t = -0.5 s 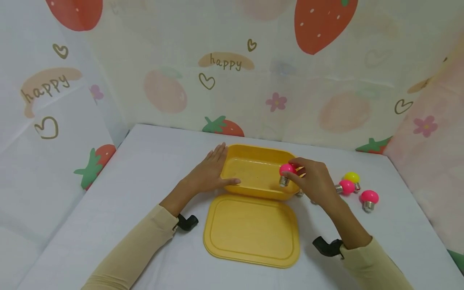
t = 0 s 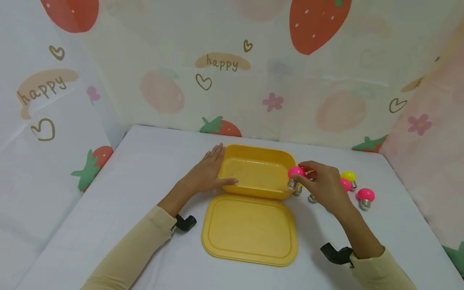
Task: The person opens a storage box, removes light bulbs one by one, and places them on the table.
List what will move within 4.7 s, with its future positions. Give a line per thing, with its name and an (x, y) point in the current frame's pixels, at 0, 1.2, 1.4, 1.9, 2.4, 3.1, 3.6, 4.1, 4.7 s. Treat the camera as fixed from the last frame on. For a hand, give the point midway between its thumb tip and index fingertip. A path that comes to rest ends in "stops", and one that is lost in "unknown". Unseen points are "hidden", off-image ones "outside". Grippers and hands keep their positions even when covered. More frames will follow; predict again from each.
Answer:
pink light bulb: (295, 176) (323, 187) (327, 189) (338, 196) (347, 199) (358, 205) (358, 211) (353, 212) (353, 211)
right hand: (288, 171) (314, 179) (318, 182) (328, 187) (337, 190) (346, 195) (348, 202) (343, 202) (344, 201)

